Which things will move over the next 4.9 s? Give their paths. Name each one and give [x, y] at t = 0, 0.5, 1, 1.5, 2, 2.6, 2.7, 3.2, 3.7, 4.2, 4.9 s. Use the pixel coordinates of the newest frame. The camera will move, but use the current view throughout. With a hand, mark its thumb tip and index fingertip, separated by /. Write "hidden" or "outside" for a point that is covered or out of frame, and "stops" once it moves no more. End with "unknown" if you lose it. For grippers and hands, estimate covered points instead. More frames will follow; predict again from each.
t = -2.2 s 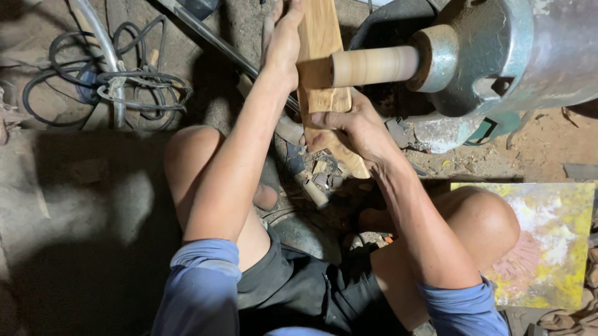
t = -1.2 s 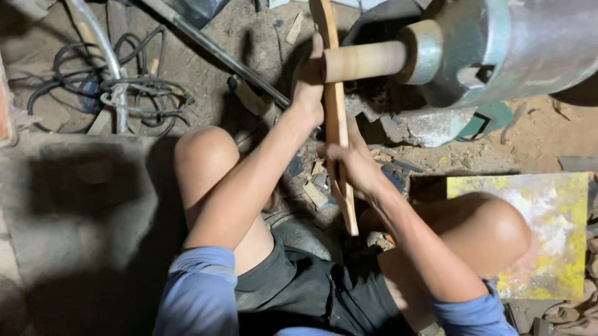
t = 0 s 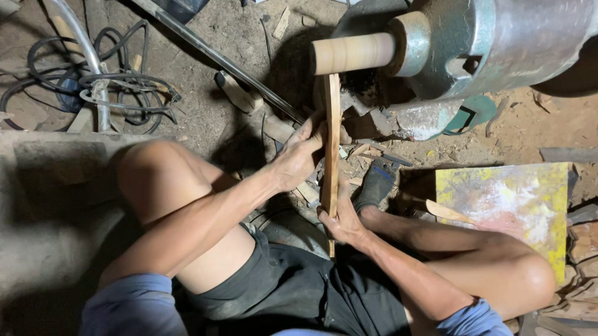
curved wooden knife sheath: [332, 149] [334, 155] [335, 159] [334, 119] [332, 90] [332, 147] [324, 148] [322, 93] [310, 41] [316, 100] [327, 157]
left hand: [326, 135]/[330, 112] [327, 153]/[331, 128] [329, 141]/[322, 119] [330, 57]/[335, 52] [319, 21]/[310, 29] [329, 108]/[325, 92] [324, 104]/[326, 94] [306, 39]/[288, 14] outside [296, 36]/[305, 34] [319, 118]/[319, 100]
right hand: [318, 213]/[338, 169] [322, 226]/[334, 188] [319, 228]/[323, 195] [324, 177]/[331, 137] [317, 139]/[347, 86] [315, 211]/[320, 175] [318, 210]/[314, 180] [321, 133]/[315, 116] [313, 89]/[305, 71] [309, 164]/[313, 130] [312, 220]/[314, 198]

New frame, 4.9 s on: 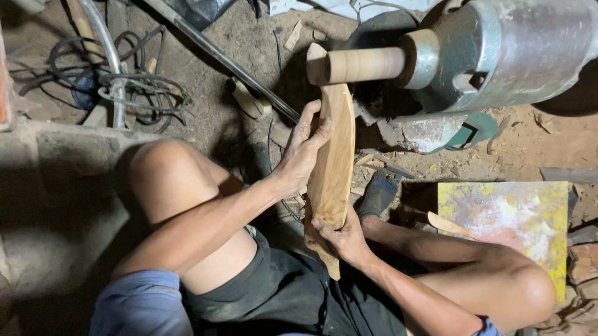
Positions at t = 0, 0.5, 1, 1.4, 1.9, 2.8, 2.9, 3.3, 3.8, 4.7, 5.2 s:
curved wooden knife sheath: [335, 161] [341, 175] [342, 177] [342, 147] [346, 104] [332, 57] [335, 81] [339, 125] [345, 165] [355, 98] [351, 51]
left hand: [328, 122]/[328, 106] [339, 147]/[333, 124] [343, 151]/[336, 126] [335, 102]/[340, 90] [323, 44]/[322, 31] [302, 10]/[306, 2] [305, 14]/[313, 9] [330, 82]/[344, 78] [338, 132]/[330, 119] [342, 54]/[363, 60] [334, 9]/[360, 10]
right hand: [317, 222]/[320, 201] [310, 239]/[317, 213] [308, 242]/[310, 230] [323, 213]/[329, 186] [342, 156]/[340, 121] [330, 120]/[327, 99] [332, 138]/[331, 111] [328, 197]/[330, 170] [324, 231]/[331, 208] [366, 130]/[352, 130] [363, 91]/[348, 100]

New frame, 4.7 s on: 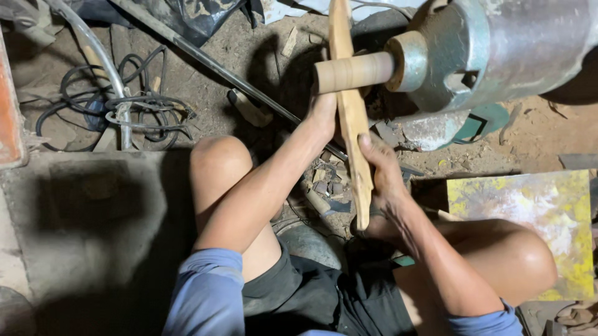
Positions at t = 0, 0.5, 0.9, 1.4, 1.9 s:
curved wooden knife sheath: [350, 105] [342, 60] [347, 117] [349, 163] [355, 193]
left hand: [333, 63]/[356, 66] [321, 19]/[349, 16] [339, 70]/[357, 82] [334, 118]/[358, 123] [341, 163]/[359, 155]
right hand: [363, 138]/[350, 138] [356, 100]/[343, 108] [358, 164]/[348, 159] [366, 219]/[355, 188] [377, 254]/[364, 225]

